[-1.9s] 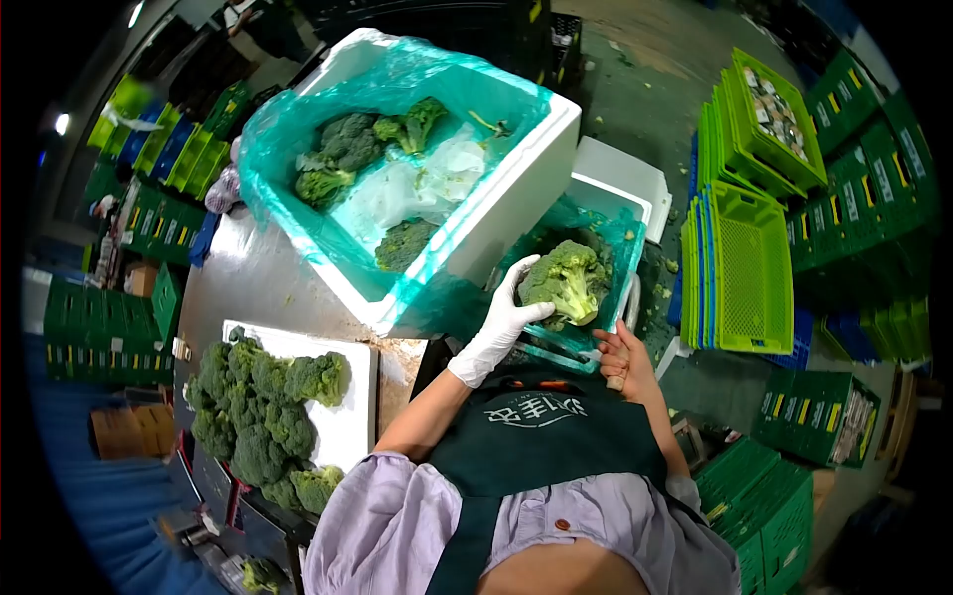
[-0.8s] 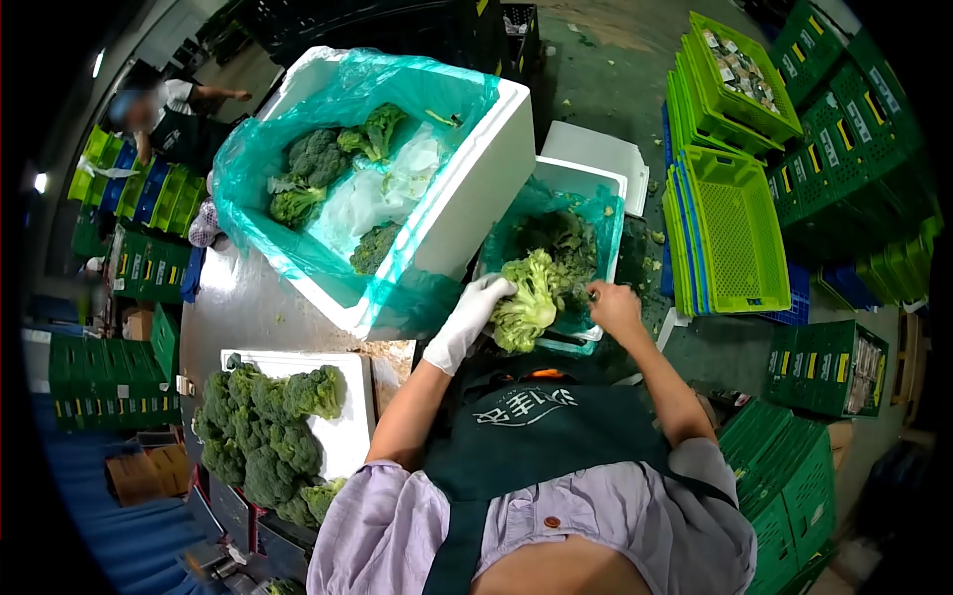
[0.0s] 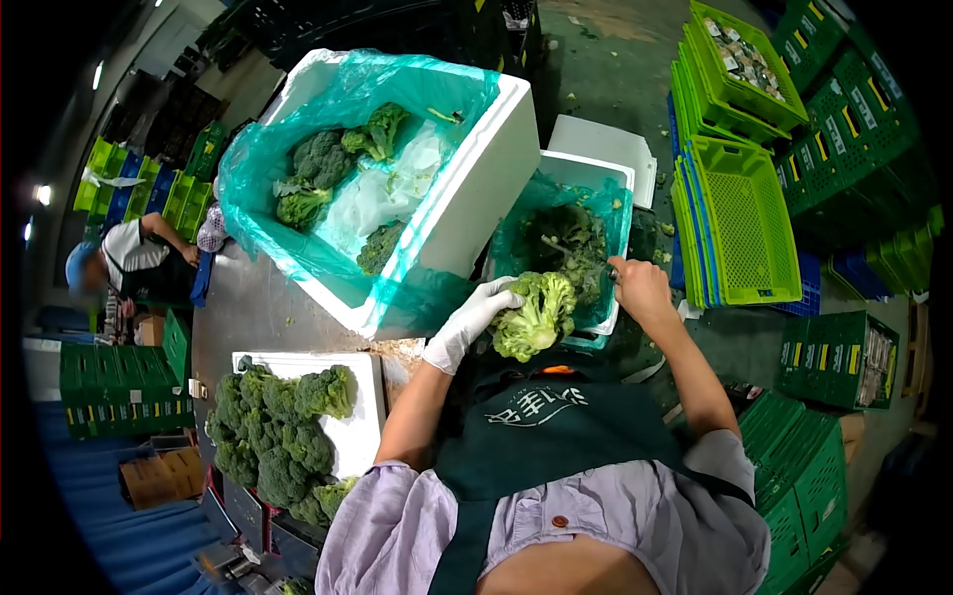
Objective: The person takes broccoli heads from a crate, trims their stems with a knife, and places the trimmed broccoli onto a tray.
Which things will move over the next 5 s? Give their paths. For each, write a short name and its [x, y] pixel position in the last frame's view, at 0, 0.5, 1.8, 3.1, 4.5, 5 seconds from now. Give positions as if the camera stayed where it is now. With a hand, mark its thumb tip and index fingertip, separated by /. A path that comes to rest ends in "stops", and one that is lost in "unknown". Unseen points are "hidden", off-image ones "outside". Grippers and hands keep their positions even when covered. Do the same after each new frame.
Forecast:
round broccoli head: [533, 314] [538, 279] [482, 302] [335, 440] stops
curved knife with wooden handle: [605, 269] [587, 272] [586, 265] [548, 253] [636, 273] [643, 261]
left hand: [521, 299]/[521, 281] [525, 319]/[517, 260] [475, 358]/[447, 278] [254, 437]/[235, 439] [334, 143]/[299, 142] [317, 148]/[288, 140]
right hand: [622, 280]/[616, 266] [584, 297]/[590, 292] [554, 332]/[550, 275] [528, 291]/[527, 275] [611, 295]/[615, 292] [614, 277]/[619, 276]

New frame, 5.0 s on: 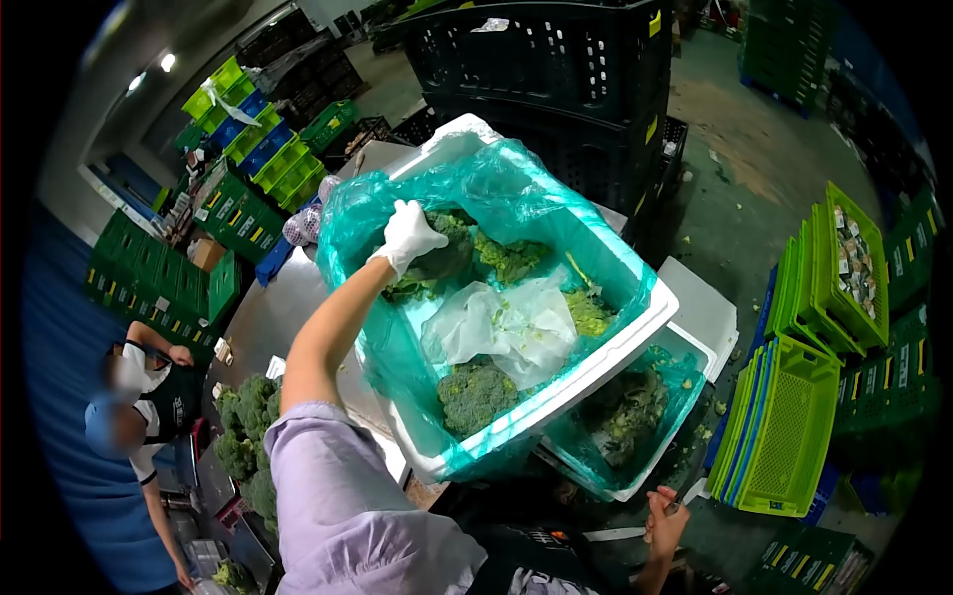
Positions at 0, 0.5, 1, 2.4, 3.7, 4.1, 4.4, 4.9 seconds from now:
large broccoli head: [436, 253] [384, 287] [472, 338] [623, 485] [608, 446] stops
curved knife with wooden handle: [685, 488] [679, 470] [674, 486] [685, 472] [638, 472] [634, 467] [630, 462] [626, 463]
left hand: [442, 241]/[414, 213] [348, 266]/[351, 246] [412, 314]/[448, 276] [606, 486]/[622, 439] [599, 460]/[587, 414] stops
right hand: [654, 494]/[659, 491] [646, 484]/[652, 477] [639, 506]/[647, 491] [643, 508]/[663, 489] [638, 493]/[646, 484] [632, 489]/[638, 485] [632, 480]/[635, 478] [621, 481]/[623, 482]

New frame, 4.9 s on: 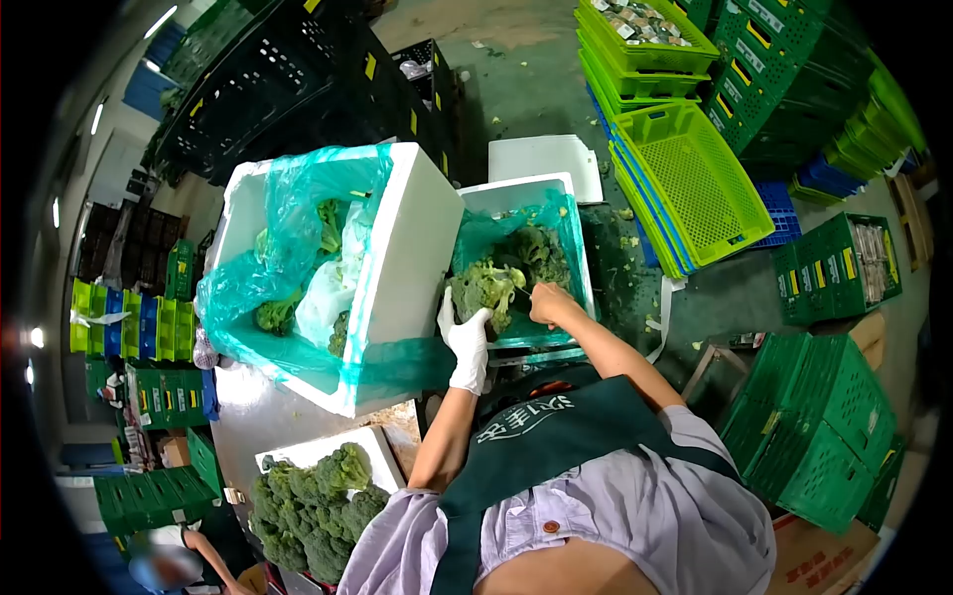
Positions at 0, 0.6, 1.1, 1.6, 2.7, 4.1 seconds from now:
large broccoli head: [484, 295] [485, 290] [489, 285] [496, 297] [479, 299] [494, 317]
curved knife with wooden handle: [529, 295] [527, 283] [551, 303] [556, 298] [549, 285] [544, 295]
left hand: [485, 312]/[451, 289] [472, 303]/[465, 286] [462, 302]/[465, 287] [470, 308]/[467, 289] [467, 320]/[448, 284] [476, 320]/[468, 302]
right hand: [538, 312]/[542, 311] [540, 303]/[544, 298] [566, 323]/[569, 319] [571, 303]/[572, 298] [570, 304]/[571, 295] [571, 284]/[571, 282]

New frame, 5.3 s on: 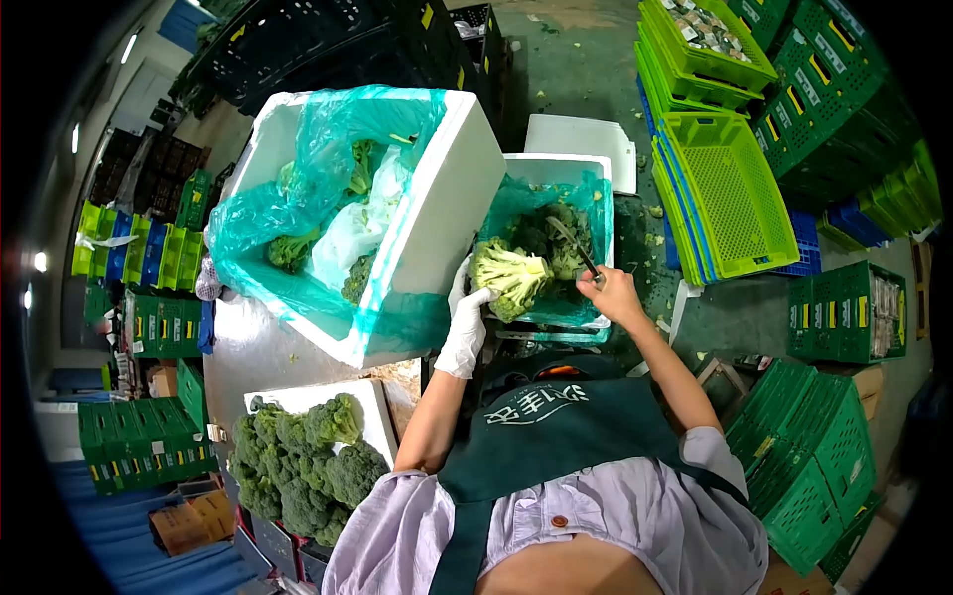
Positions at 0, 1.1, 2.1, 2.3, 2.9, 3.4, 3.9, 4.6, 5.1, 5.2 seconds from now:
large broccoli head: [508, 278] [518, 261] [505, 275] [502, 268] [491, 266] [489, 271] [498, 269] [495, 262] [521, 281] [522, 282]
curved knife with wooden handle: [582, 253] [565, 251] [586, 269] [559, 289] [591, 259] [563, 275] [559, 280] [560, 294] [569, 290] [568, 289]
left hand: [492, 295]/[479, 255] [514, 291]/[503, 260] [483, 292]/[492, 275] [480, 294]/[491, 272] [470, 293]/[480, 260] [466, 281]/[495, 264] [479, 284]/[507, 266] [475, 287]/[485, 264] [504, 283]/[504, 260] [508, 285]/[509, 263]
right hand: [579, 286]/[588, 281] [541, 287]/[558, 267] [590, 280]/[594, 274] [578, 301]/[577, 285] [592, 286]/[600, 286] [582, 292]/[583, 278] [582, 295]/[582, 279] [573, 309]/[576, 298] [611, 288]/[602, 282] [607, 286]/[599, 280]

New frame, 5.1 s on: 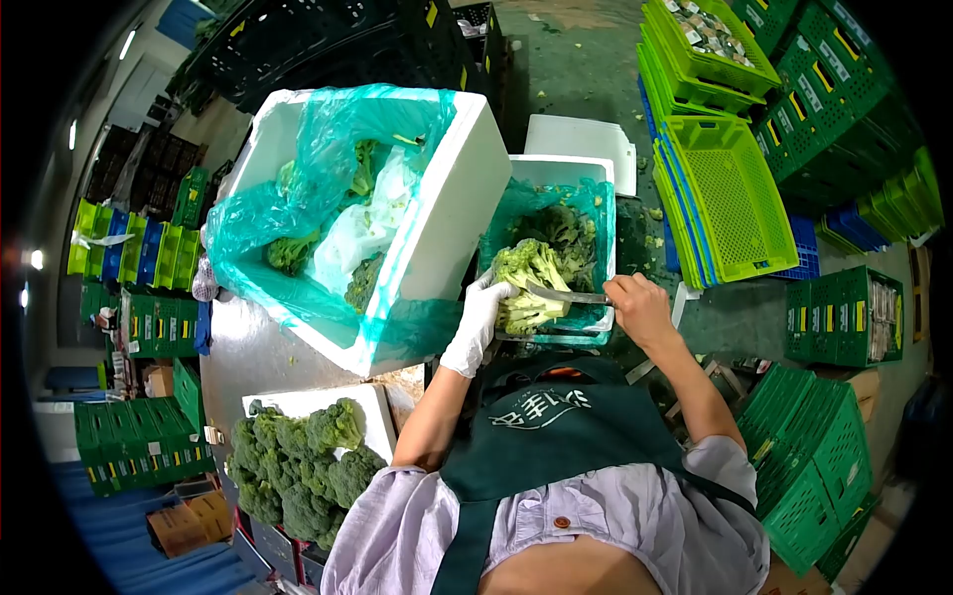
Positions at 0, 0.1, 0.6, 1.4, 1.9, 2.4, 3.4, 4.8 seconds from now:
large broccoli head: [529, 287] [530, 289] [537, 309] [531, 307] [533, 294] [534, 299] [542, 271] [504, 277]
curved knife with wooden handle: [578, 297] [576, 296] [575, 295] [572, 293] [571, 257] [575, 284] [584, 318] [613, 284]
left hand: [513, 289]/[512, 266] [516, 291]/[516, 269] [525, 298]/[534, 297] [518, 295]/[528, 298] [517, 285]/[527, 283] [509, 264]/[527, 282] [554, 323]/[496, 254] [499, 315]/[472, 282]
right hand: [619, 296]/[610, 290] [615, 294]/[607, 288] [616, 290]/[609, 287] [606, 296]/[596, 286] [579, 289]/[581, 281] [561, 307]/[566, 276] [587, 273]/[583, 303] [626, 307]/[631, 305]

